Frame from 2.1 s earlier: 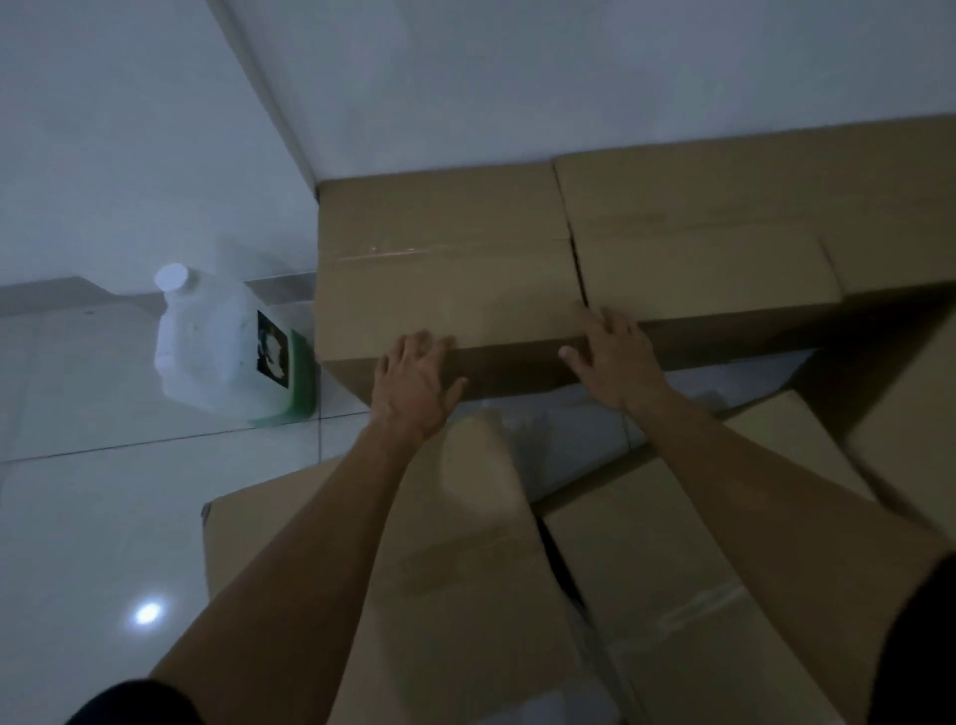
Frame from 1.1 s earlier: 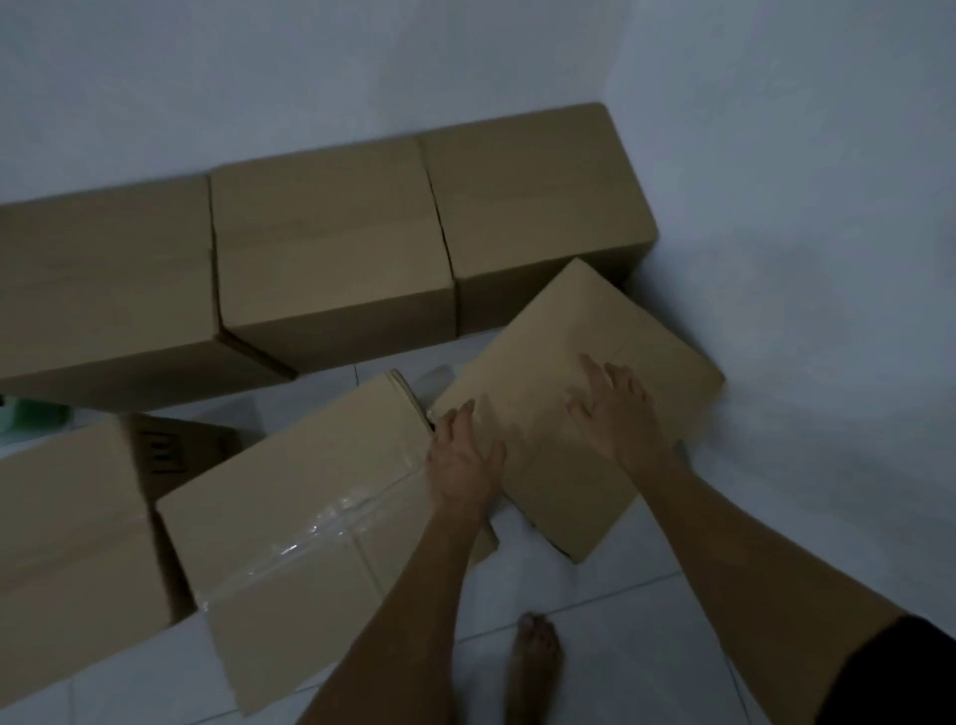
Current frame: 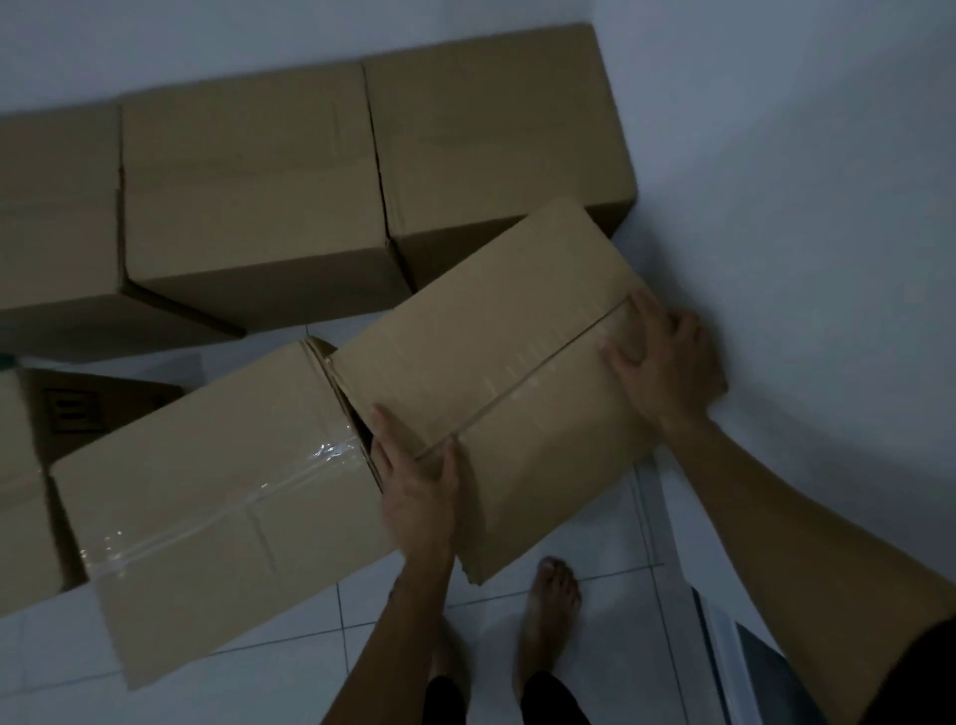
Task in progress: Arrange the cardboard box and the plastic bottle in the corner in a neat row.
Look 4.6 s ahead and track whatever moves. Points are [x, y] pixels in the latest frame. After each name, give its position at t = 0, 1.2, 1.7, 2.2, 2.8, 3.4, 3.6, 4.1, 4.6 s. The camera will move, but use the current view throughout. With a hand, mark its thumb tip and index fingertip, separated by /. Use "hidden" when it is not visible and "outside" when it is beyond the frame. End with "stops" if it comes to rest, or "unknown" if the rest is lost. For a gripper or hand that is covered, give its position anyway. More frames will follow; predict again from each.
cardboard box with split top seam: [515, 386] [532, 130] [527, 118] [504, 48] [569, 90] stops
cardboard box with shiny clear tape: [232, 505] [232, 505] [232, 505] [232, 505] [232, 505] [232, 505] [251, 489] [270, 484] [243, 492]
left hand: [454, 436]/[371, 408] outside [477, 100]/[408, 24] outside [304, 86]/[266, 25] [147, 585]/[130, 537] [197, 598]/[131, 560] [186, 607]/[111, 574] [23, 715]/outside
right hand: [601, 342]/[642, 295] outside [688, 10]/outside outside [558, 29]/outside [301, 510]/[320, 455] [305, 521]/[339, 459] [306, 539]/[344, 472] [245, 613]/[317, 518]

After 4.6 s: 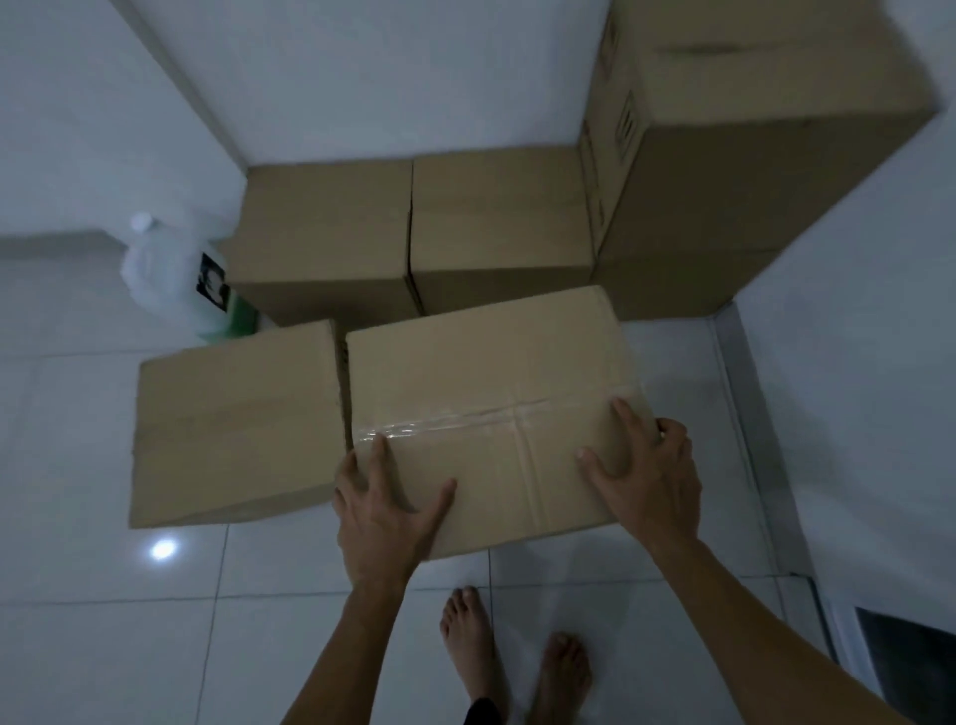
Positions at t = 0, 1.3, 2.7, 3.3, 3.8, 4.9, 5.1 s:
cardboard box with shiny clear tape: [496, 419] [508, 128] [528, 98] stops
cardboard box with brown tape strip: [239, 423] [239, 423] [239, 423] [239, 423] [283, 417] [251, 188] [287, 174]
left hand: [455, 485]/[382, 437] [437, 136]/[403, 100] [200, 420]/[189, 383] [154, 479]/[121, 449] [178, 462]/[131, 434] outside [71, 148]/[20, 95]
right hand: [582, 452]/[625, 401] [566, 132]/[589, 106] [305, 405]/[332, 362] [281, 447]/[307, 408] [282, 438]/[319, 404] [201, 160]/[258, 112] [256, 142]/[300, 103]

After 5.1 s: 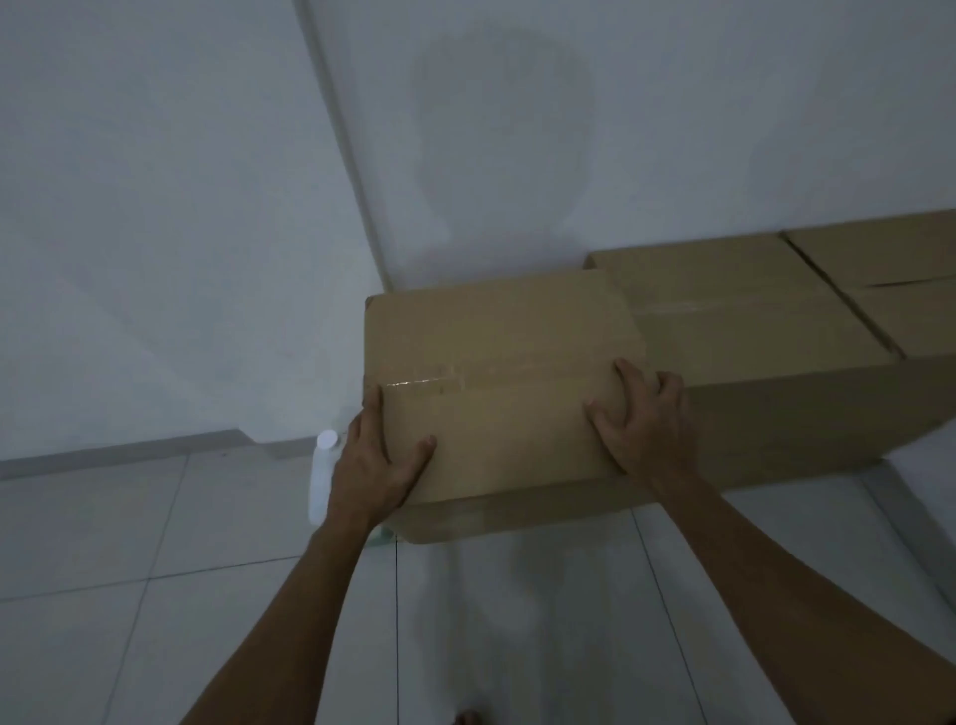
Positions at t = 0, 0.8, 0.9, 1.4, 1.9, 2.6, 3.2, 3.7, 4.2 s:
cardboard box with brown tape strip: [500, 389] [522, 379] [528, 382] [521, 363] [509, 358] [561, 368] stops
white plastic jug: [324, 478] [324, 478] [324, 478] [324, 478] [324, 478] [324, 478] [355, 462] [387, 438] [377, 442]
left hand: [433, 432]/[369, 380] [436, 404]/[406, 360] [438, 404]/[408, 360] [430, 380]/[408, 345] [422, 396]/[391, 369] [269, 487]/[264, 477] [338, 478]/[323, 464] [367, 450]/[355, 432] [356, 461]/[343, 448]
right hand: [590, 404]/[622, 365] [593, 376]/[610, 357] [595, 377]/[613, 357] [585, 362]/[595, 339] [591, 372]/[601, 352] [339, 490]/[353, 479] [340, 450]/[360, 438] [374, 425]/[395, 415] [369, 426]/[392, 415]

